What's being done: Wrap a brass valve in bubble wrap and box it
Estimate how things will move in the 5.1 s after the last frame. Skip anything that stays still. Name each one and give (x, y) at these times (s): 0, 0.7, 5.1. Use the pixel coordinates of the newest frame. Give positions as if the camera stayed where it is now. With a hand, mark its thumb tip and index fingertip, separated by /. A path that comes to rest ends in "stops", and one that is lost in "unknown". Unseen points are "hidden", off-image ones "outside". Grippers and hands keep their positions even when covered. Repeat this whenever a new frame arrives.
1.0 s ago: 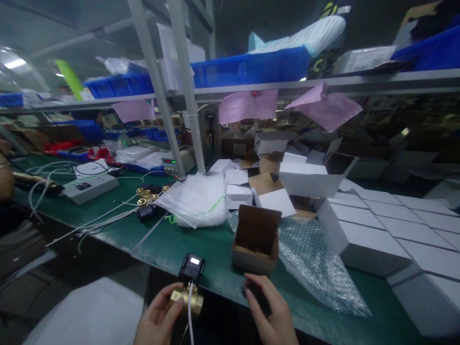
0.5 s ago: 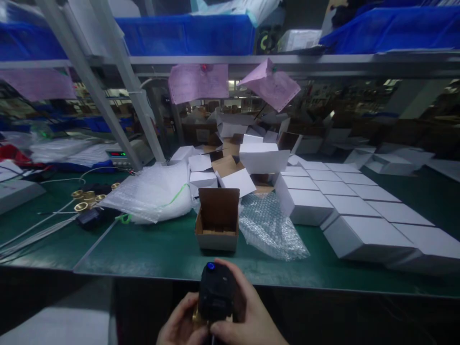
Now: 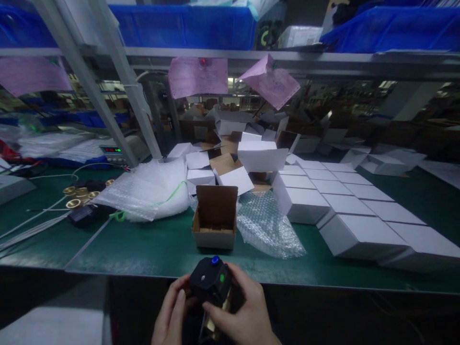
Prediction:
brass valve with black actuator: (212, 290) (236, 328) (200, 288)
right hand: (202, 307)/(210, 270) (223, 297)/(215, 299) (239, 307)/(225, 299)

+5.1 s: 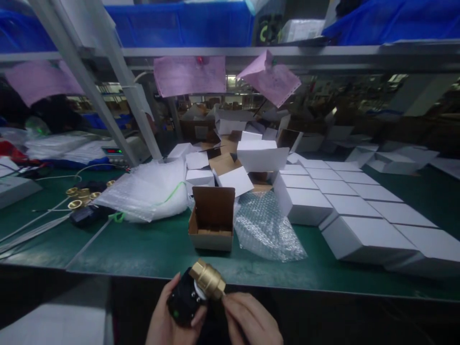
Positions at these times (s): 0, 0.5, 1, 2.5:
brass valve with black actuator: (195, 291) (196, 291) (197, 291) (206, 297)

